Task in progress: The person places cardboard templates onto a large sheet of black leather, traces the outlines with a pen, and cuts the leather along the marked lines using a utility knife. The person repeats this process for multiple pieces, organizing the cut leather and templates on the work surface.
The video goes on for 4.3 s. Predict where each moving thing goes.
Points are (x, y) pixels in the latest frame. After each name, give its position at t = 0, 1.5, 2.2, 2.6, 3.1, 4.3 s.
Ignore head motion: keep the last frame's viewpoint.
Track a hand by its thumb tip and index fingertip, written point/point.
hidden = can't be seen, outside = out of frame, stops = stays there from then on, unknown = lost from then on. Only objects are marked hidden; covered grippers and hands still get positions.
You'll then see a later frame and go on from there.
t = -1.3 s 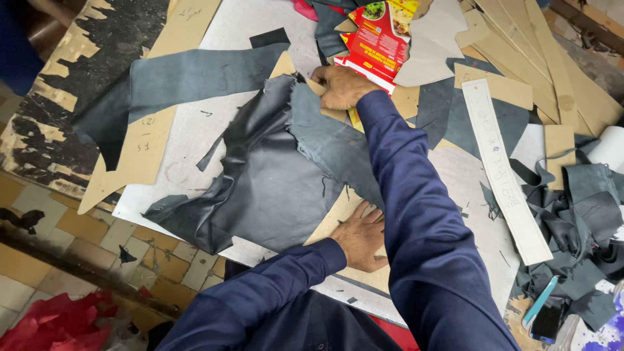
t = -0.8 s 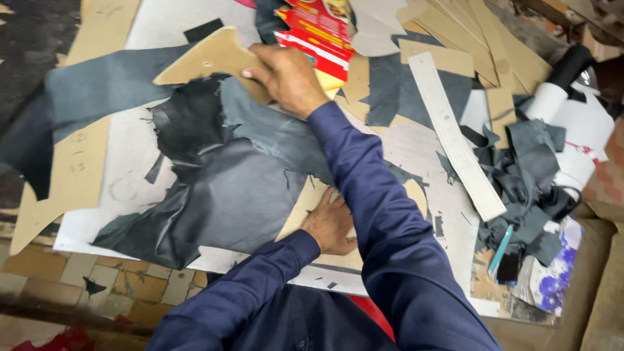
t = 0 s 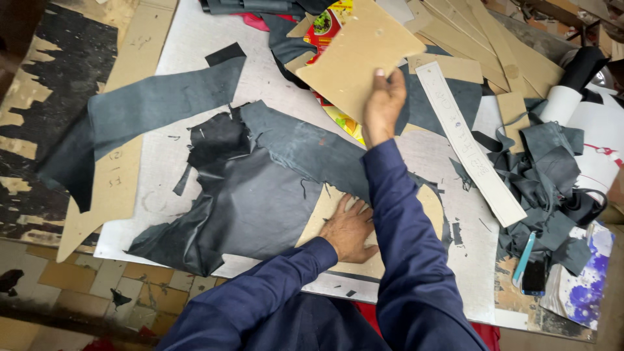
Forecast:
small angular cardboard template: (359, 60) (394, 98) stops
small flared grey leather piece: (286, 41) (286, 41) (304, 27) (315, 19) outside (372, 86)
large black leather sheet: (263, 195) (263, 195) (263, 195) (263, 195) (263, 195) (278, 197)
left hand: (376, 248)/(373, 220) (313, 60)/(305, 45) unknown
right hand: (381, 63)/(378, 52) (377, 194)/(385, 202) (381, 185)/(388, 192) (384, 186)/(391, 192) (379, 186)/(386, 193) (374, 198)/(380, 205)

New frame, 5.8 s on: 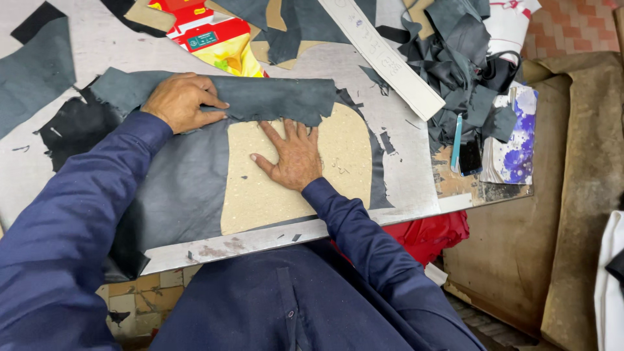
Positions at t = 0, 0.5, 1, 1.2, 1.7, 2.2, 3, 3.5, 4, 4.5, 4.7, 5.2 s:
large black leather sheet: (190, 166) (156, 143) (181, 153) stops
large rounded cardboard template: (295, 168) (294, 168) (297, 167) (297, 165) (301, 163) (301, 161) (297, 169) (294, 167) (311, 167) stops
left hand: (225, 121)/(225, 106) (239, 79)/(237, 67) (284, 207)/(288, 138) (287, 209)/(310, 144) (288, 202)/(329, 141) (287, 200)/(331, 141) (241, 242)/(239, 218) (228, 238)/(221, 222) (245, 235)/(237, 225) (252, 234)/(246, 225) stops
right hand: (252, 158)/(263, 121) (253, 160)/(259, 119) (312, 137)/(305, 114) (353, 118)/(361, 99) (350, 112)/(357, 104) (376, 114)/(378, 116) (352, 217)/(362, 198) (347, 214)/(360, 197) (360, 213)/(374, 197) (365, 212)/(377, 197) (366, 212)/(376, 199) (452, 154)/(459, 147)

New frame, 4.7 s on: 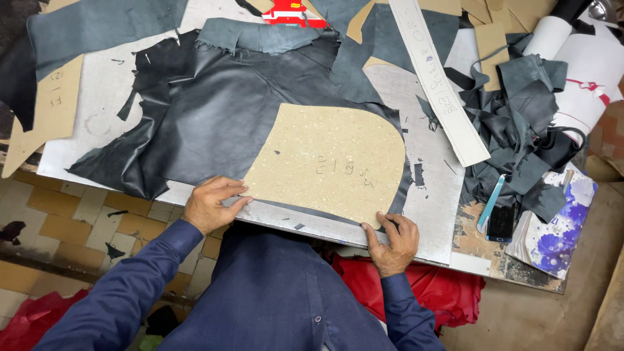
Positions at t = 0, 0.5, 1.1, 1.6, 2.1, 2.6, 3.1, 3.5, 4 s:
large rounded cardboard template: (331, 162) (327, 162) (326, 160) (324, 156) (321, 153) (310, 149) (313, 149) (322, 149) (330, 149)
teal utility knife: (490, 203) (490, 203) (490, 205) (409, 200) (357, 131) (352, 82) hidden hidden hidden
left hand: (247, 198)/(245, 188) (246, 200)/(243, 189) (244, 198)/(241, 188) (262, 179)/(261, 167) (301, 191)/(311, 129) (303, 189)/(315, 124) (301, 188)/(313, 128) (313, 191)/(319, 128) (326, 193)/(323, 128)
right hand: (364, 225)/(379, 215) (475, 206)/(485, 200) (479, 214)/(493, 207) (415, 199)/(443, 180) (349, 135)/(356, 118) (355, 94)/(353, 78) (293, 102)/(286, 92) (316, 107)/(304, 98) (392, 120)/(385, 115)

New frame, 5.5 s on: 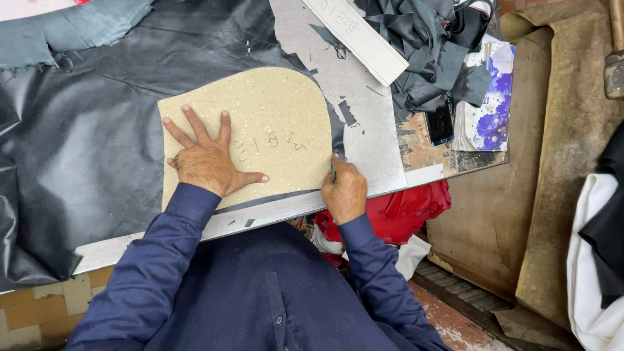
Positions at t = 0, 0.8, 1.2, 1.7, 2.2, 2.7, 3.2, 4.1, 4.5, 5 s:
large rounded cardboard template: (249, 137) (250, 143) (234, 144) (216, 142) (238, 136) (239, 135) (244, 145) (244, 140) stops
teal utility knife: (332, 170) (335, 207) (335, 201) (148, 146) (135, 116) (136, 152) (139, 248) hidden hidden (291, 204)
left hand: (267, 184)/(225, 112) (264, 185)/(220, 118) (142, 207)/(107, 166) (133, 110)/(150, 101) (163, 100)/(186, 99) (165, 100)/(189, 102) (172, 135)/(198, 110) (196, 148)/(230, 119) (195, 149)/(235, 119) (201, 146)/(236, 118)
right hand: (334, 173)/(336, 155) (333, 207)/(334, 190) (335, 212)/(332, 194) (149, 159)/(149, 135) (132, 125)/(135, 102) (135, 161)/(139, 139) (134, 256)/(142, 233) (193, 230)/(169, 212) (313, 195)/(293, 184) (296, 206)/(291, 191)

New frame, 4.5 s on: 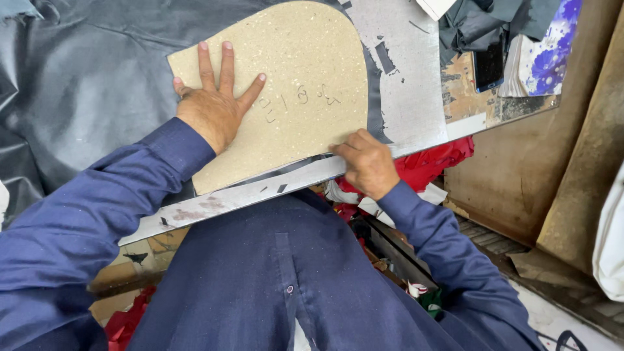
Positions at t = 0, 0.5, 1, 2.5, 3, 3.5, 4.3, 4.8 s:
large rounded cardboard template: (275, 96) (277, 96) (277, 93) (271, 98) (279, 89) (289, 97) (14, 261) (124, 273)
teal utility knife: hidden (335, 171) (313, 175) (356, 99) (374, 92) (389, 118) (319, 113) (302, 117)
left hand: (223, 113)/(264, 75) (228, 109)/(265, 74) (231, 108)/(265, 71) (200, 123)/(221, 74) (236, 185)/(187, 127) (241, 184)/(193, 131) (57, 305)/(41, 289) (139, 266)/(129, 270)
right hand: (355, 158)/(334, 148) (340, 173)/(334, 157) (309, 174)/(304, 165) (348, 93)/(354, 75) (351, 90)/(374, 80) (366, 112)/(365, 102) (299, 116)/(308, 105) (291, 107)/(308, 109)

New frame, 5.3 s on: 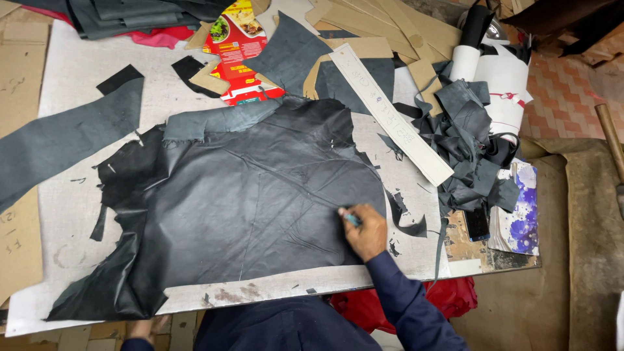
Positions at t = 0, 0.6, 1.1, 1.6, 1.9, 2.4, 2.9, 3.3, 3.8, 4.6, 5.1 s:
teal utility knife: (351, 219) (394, 67) (458, 32) (461, 86) (465, 143) (390, 214) (390, 211) (335, 221) (358, 227) (343, 243) (312, 155)
rounded grey leather panel: (351, 86) (343, 83) (394, 64) (438, 115) (348, 218) (314, 223) (317, 217) (297, 229) (317, 230) (316, 261) (251, 212)
rounded black leather panel: (314, 219) (314, 219) (314, 219) (314, 219) hidden hidden hidden (266, 246) (281, 241) (278, 243) (275, 245)
left hand: (156, 310)/(142, 315) (98, 291)/(68, 292) (245, 240)/(234, 223) (248, 241)/(239, 223) (277, 228)/(279, 196) (274, 205)/(254, 172) (264, 212)/(260, 181) (252, 192)/(259, 173) (265, 229)/(260, 185) (293, 287)/(285, 206) (276, 189)/(281, 163)
right hand: (344, 205)/(353, 207) (374, 61)/(388, 69) (445, 32)/(448, 21) (444, 65)/(449, 68) (409, 143)/(411, 138) (372, 222)/(383, 207) (366, 214)/(379, 221) (317, 223)/(328, 221) (341, 224)/(339, 219) (321, 249)/(326, 234) (305, 147)/(319, 153)

